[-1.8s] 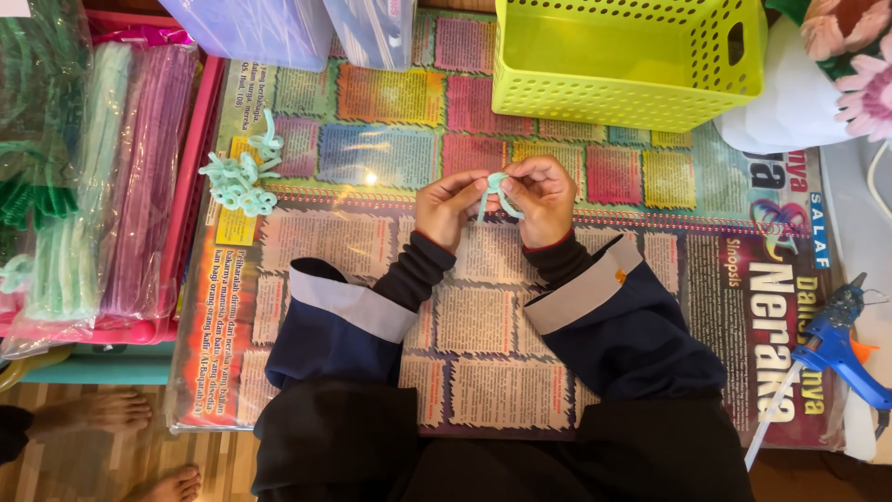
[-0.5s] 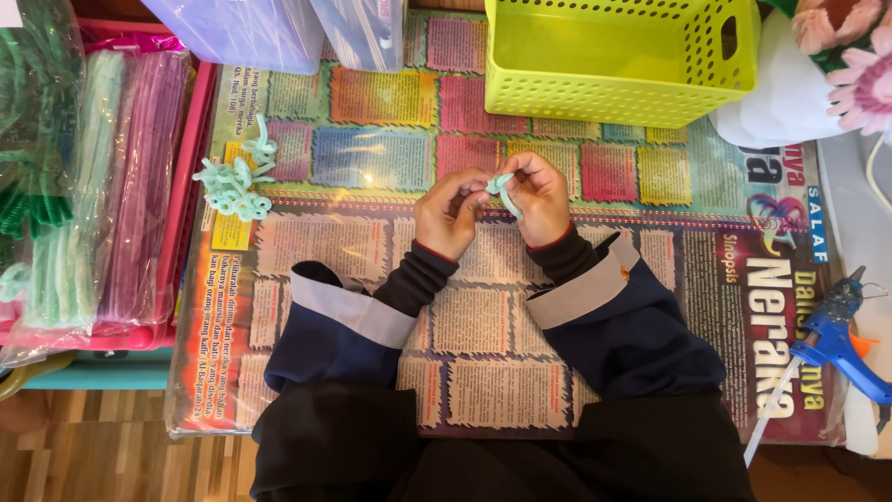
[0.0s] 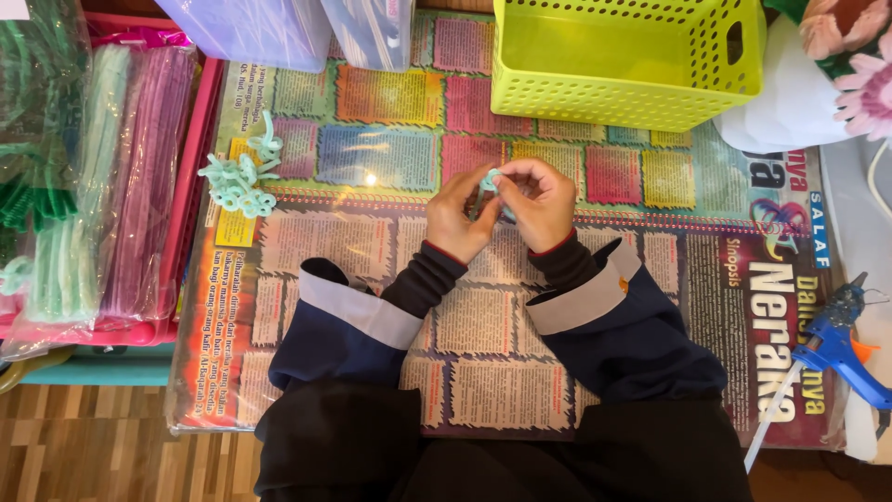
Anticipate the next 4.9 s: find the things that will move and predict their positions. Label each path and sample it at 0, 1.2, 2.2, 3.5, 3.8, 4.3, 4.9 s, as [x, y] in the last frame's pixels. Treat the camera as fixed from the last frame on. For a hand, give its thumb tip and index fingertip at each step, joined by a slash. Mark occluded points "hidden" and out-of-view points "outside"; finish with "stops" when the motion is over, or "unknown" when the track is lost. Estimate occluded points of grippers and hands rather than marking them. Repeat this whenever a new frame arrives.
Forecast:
left hand: [498, 197]/[490, 165] [479, 185]/[480, 182] [488, 194]/[491, 185] [484, 191]/[487, 183] [487, 193]/[489, 188] [481, 184]/[484, 174] [486, 188]/[490, 180]

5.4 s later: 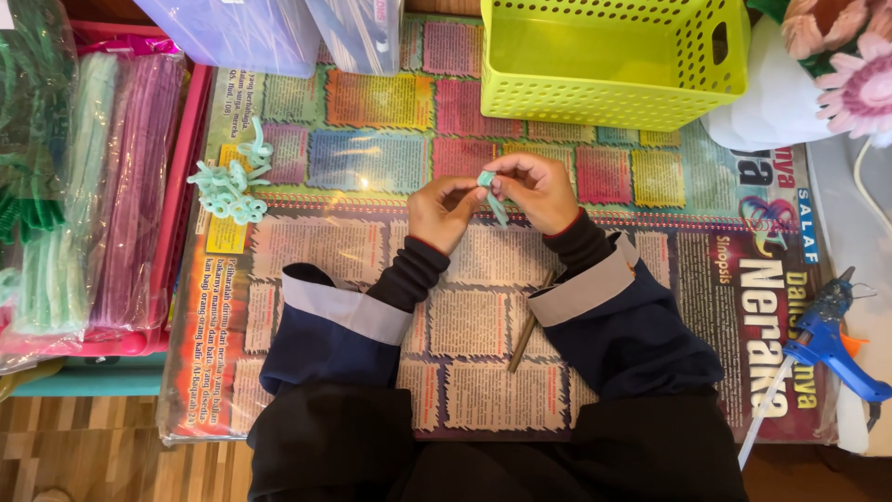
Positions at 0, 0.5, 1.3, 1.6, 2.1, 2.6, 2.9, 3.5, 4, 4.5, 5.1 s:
mint green pipe cleaner: [488, 184] [481, 192] [489, 201] [489, 199] [483, 196] [482, 215] [481, 209] [475, 210] [483, 202] [493, 196] [481, 202]
left hand: [483, 194]/[480, 181] [476, 193]/[474, 181] [469, 197]/[476, 191] [469, 195]/[470, 188] [467, 197]/[466, 186] [475, 220]/[477, 200] [466, 208]/[471, 198] [469, 200]/[472, 200] [467, 204]/[467, 197] [483, 209]/[478, 199] [468, 207]/[467, 197]
right hand: [495, 182]/[488, 171] [491, 194]/[489, 181] [489, 203]/[486, 186] [486, 200]/[499, 190] [492, 194]/[498, 182] [492, 204]/[492, 199] [491, 198]/[493, 191] [492, 203]/[490, 206] [489, 200]/[494, 197] [500, 195]/[509, 194] [495, 199]/[494, 198]

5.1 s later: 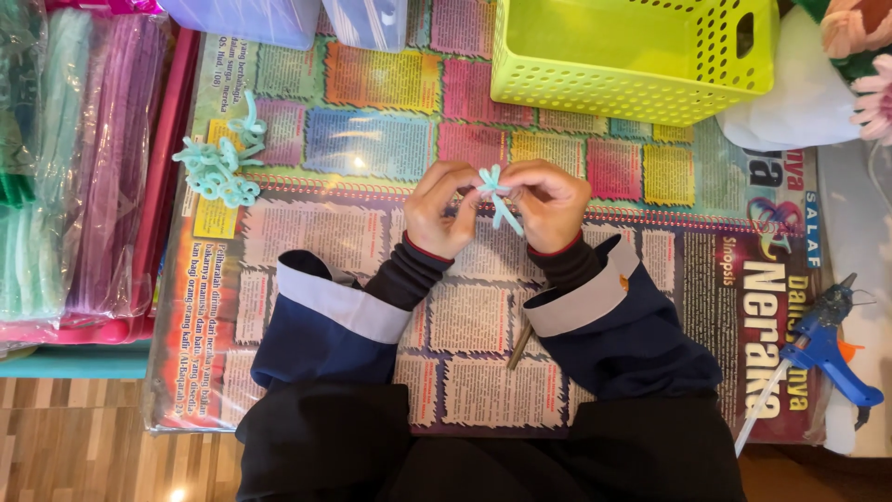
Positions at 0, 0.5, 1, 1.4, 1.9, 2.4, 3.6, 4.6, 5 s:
left hand: [478, 189]/[478, 178] [487, 196]/[480, 180] [477, 192]/[481, 183] [473, 186]/[480, 172] [482, 187]/[482, 176] [484, 188]/[484, 181] [478, 191]/[487, 177] [479, 176]/[472, 158] [489, 182]/[485, 159]

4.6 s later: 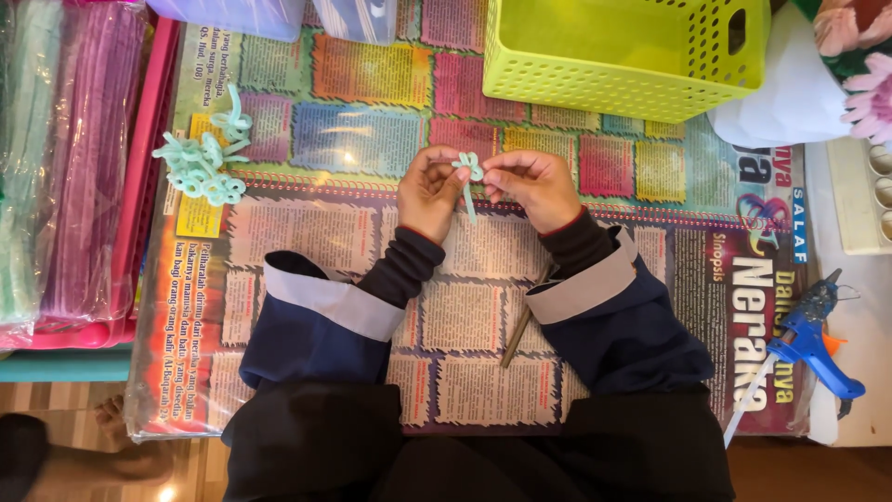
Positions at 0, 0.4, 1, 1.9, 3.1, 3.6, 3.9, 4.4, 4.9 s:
mint green pipe cleaner: [468, 170] [475, 173] [485, 190] [479, 179] [488, 169] [484, 170] [483, 169] stops
left hand: [464, 171]/[457, 153] [475, 177]/[471, 154] [483, 189]/[481, 183] [472, 174]/[471, 167] [477, 168]/[475, 154] [471, 159]/[468, 159] [466, 157]/[470, 156] [484, 171]/[478, 149] [470, 171]/[467, 154]

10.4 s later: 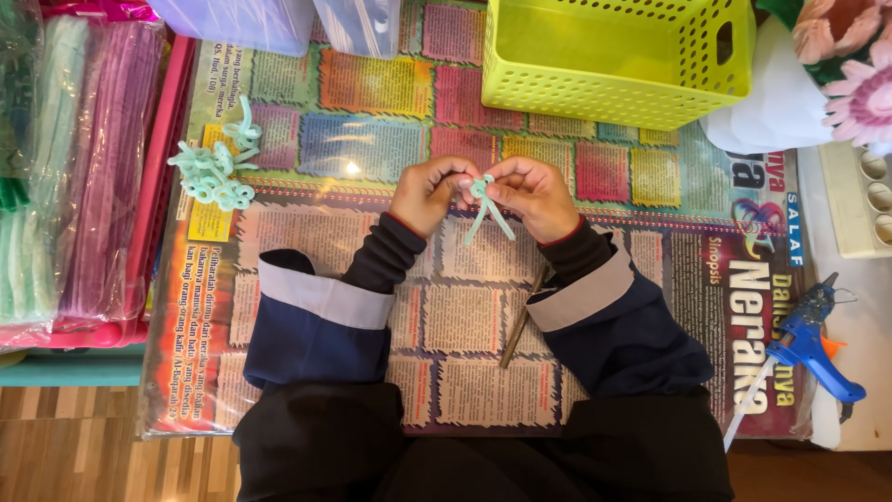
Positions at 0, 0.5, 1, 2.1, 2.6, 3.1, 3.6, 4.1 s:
mint green pipe cleaner: [482, 192] [489, 198] [480, 186] [483, 177] [490, 178] [491, 170] [487, 164] [487, 164]
left hand: [466, 178]/[476, 179] [455, 194]/[476, 184] [470, 179]/[472, 171] [470, 175]/[472, 157] [474, 180]/[473, 148] [475, 181]/[476, 166] [476, 173]/[473, 173] [481, 179]/[476, 176]
right hand: [494, 186]/[488, 177] [500, 187]/[493, 185] [488, 189]/[488, 182] [491, 179]/[487, 168] [491, 176]/[493, 168] [499, 169]/[500, 157] [493, 170]/[504, 149] [496, 172]/[495, 153]

